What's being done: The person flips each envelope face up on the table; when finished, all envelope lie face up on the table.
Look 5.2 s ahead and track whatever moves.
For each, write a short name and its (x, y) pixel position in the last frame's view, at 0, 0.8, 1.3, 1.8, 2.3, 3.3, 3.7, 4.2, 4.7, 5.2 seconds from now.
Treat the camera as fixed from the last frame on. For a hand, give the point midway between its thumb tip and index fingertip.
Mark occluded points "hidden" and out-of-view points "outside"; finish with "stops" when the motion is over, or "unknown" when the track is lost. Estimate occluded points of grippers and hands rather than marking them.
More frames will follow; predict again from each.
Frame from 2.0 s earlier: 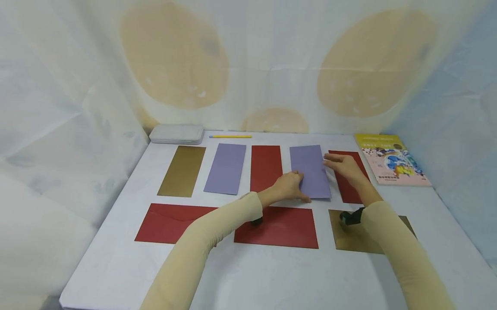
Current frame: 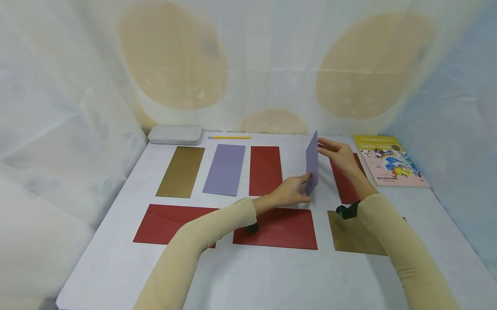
purple envelope: (312, 164) (305, 166) (300, 167) (305, 171) (310, 173) stops
left hand: (311, 184) (308, 175) (299, 176) (297, 183) (300, 187) (301, 192) (300, 191) (283, 186) (262, 183) (259, 182)
right hand: (319, 144) (308, 143) (310, 165) (314, 171) (319, 174) (319, 178) (319, 178) (310, 172) (289, 166) (277, 164)

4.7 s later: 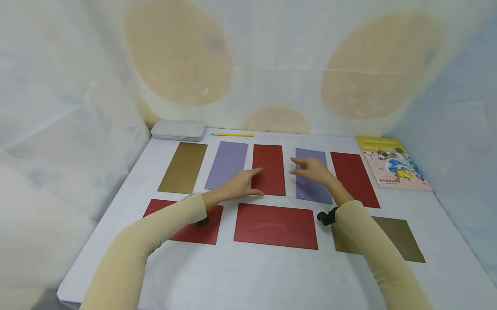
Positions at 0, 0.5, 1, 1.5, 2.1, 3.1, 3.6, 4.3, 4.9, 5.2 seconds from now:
red envelope: (269, 169) (269, 169) (267, 169) (267, 167) (272, 168) (279, 162) (278, 162) (274, 163) (268, 163) (265, 162)
left hand: (264, 181) (262, 180) (262, 180) (263, 181) (267, 185) (276, 182) (276, 180) (275, 173) (266, 172) (261, 172)
right hand: (292, 166) (280, 163) (280, 160) (281, 155) (284, 149) (287, 139) (285, 139) (278, 138) (281, 152) (279, 161)

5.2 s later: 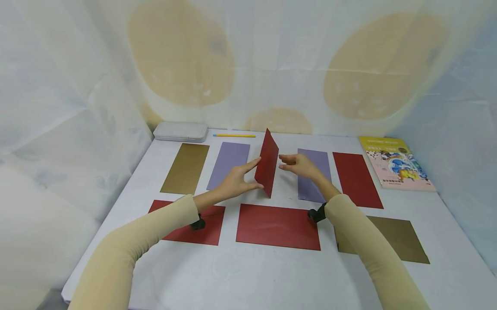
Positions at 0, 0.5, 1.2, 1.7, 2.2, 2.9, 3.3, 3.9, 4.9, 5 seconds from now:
left hand: (263, 173) (259, 177) (261, 185) (262, 186) (248, 186) (220, 182) (221, 181) (222, 182) (225, 182) (226, 182)
right hand: (280, 161) (278, 172) (283, 174) (283, 175) (279, 170) (247, 168) (242, 167) (244, 162) (245, 153) (244, 153)

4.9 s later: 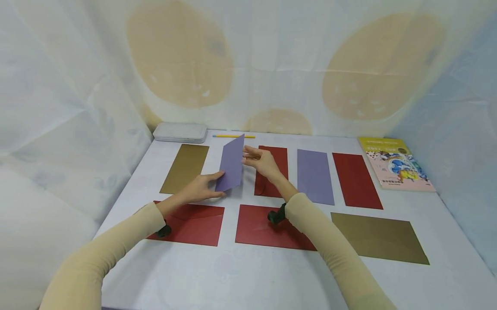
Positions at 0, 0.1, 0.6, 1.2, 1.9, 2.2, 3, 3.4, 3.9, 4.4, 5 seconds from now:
left hand: (225, 183) (225, 183) (228, 181) (233, 179) (227, 173) (222, 173) (216, 174) (217, 181) (222, 183) (220, 184) (195, 184)
right hand: (244, 154) (243, 154) (238, 150) (235, 148) (231, 148) (232, 156) (233, 180) (237, 185) (242, 185) (243, 185) (229, 181)

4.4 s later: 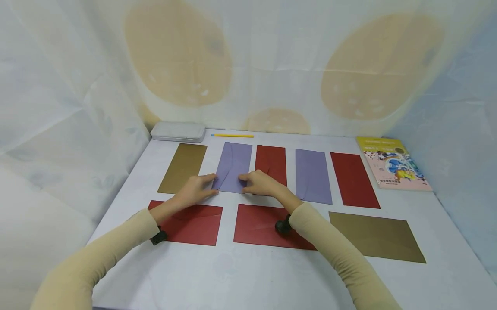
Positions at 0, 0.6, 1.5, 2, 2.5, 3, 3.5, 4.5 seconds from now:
gold envelope: (182, 168) (182, 168) (182, 168) (184, 169) (184, 169) (187, 165) (198, 161) (201, 162)
left hand: (218, 184) (193, 184) (175, 182) (176, 183) (177, 184) (183, 182) (195, 181) (199, 174)
right hand: (241, 185) (227, 181) (194, 178) (193, 179) (194, 177) (198, 166) (203, 157) (201, 154)

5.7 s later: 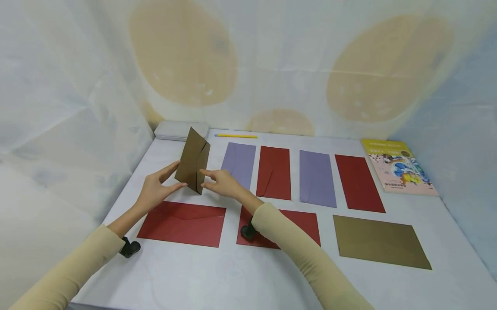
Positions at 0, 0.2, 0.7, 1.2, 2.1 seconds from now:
left hand: (184, 173) (182, 175) (180, 182) stops

